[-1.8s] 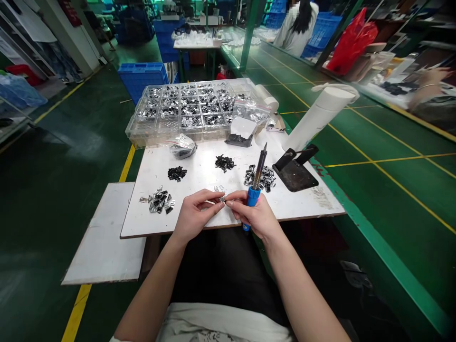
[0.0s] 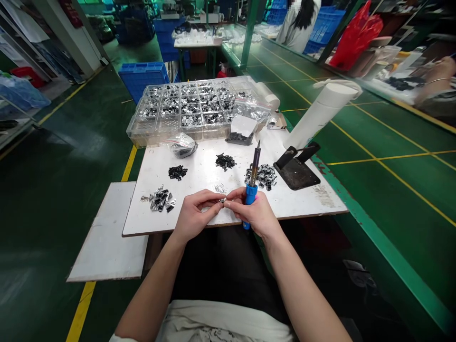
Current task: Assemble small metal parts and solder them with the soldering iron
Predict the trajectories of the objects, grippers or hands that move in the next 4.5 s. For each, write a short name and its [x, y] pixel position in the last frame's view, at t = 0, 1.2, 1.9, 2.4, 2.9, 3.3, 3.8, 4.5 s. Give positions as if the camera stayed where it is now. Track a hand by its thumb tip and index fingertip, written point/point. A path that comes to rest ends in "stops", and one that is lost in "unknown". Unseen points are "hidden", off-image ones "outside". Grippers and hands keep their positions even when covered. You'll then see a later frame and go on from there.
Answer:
right hand: [223, 204]/[227, 199] [225, 202]/[231, 198] [227, 204]/[233, 198] [224, 204]/[232, 197] [223, 202]/[230, 197] [226, 195]/[227, 198] [228, 199]/[223, 195] [224, 198]/[224, 195]

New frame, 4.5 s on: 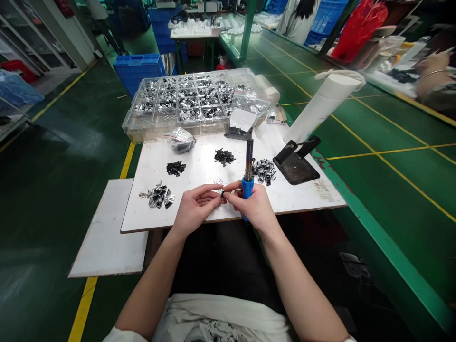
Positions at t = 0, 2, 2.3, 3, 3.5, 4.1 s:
blue-handled soldering iron: [248, 182] hidden [271, 211] stops

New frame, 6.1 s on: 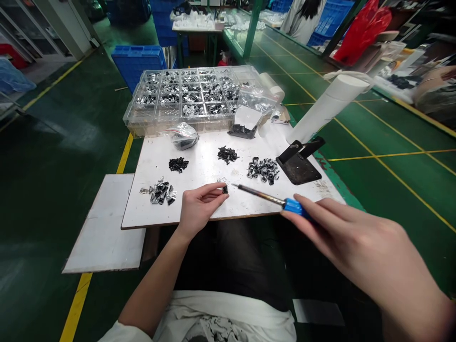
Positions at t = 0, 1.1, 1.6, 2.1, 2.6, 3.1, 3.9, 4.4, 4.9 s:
blue-handled soldering iron: hidden [185, 160] [179, 159] [179, 157] [252, 145] [255, 175] [255, 183] [257, 185] [254, 188]
small black insert piece: hidden hidden hidden hidden [227, 163] [229, 190] [230, 192] [229, 192] [226, 195]
left hand: [229, 197]/[226, 184] [239, 210]/[237, 208] [240, 215]/[239, 213] [240, 215]/[239, 213] [229, 194]/[224, 186] [228, 195]/[226, 185] [231, 196]/[228, 189] [227, 195]/[225, 189] [223, 195]/[222, 192]

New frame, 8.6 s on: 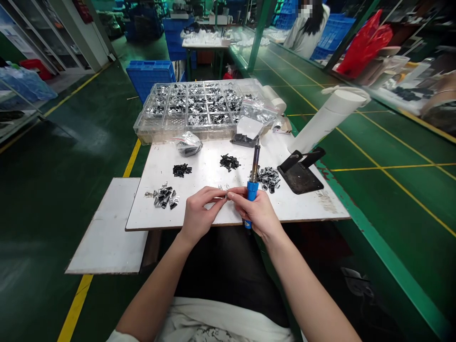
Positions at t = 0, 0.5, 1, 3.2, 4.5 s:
blue-handled soldering iron: [253, 185] [251, 187] [247, 187] hidden [267, 207]

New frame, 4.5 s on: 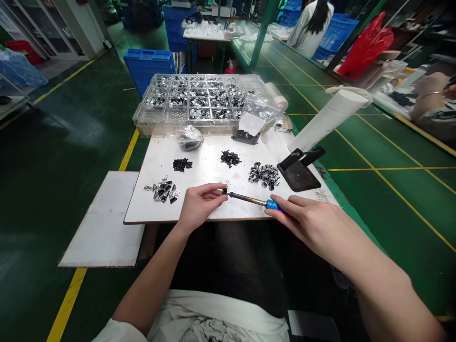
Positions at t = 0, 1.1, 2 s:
blue-handled soldering iron: [267, 203] [267, 207] [327, 192]
right hand: [271, 210]/[271, 201] [272, 214]/[277, 203] [323, 202]/[327, 206]

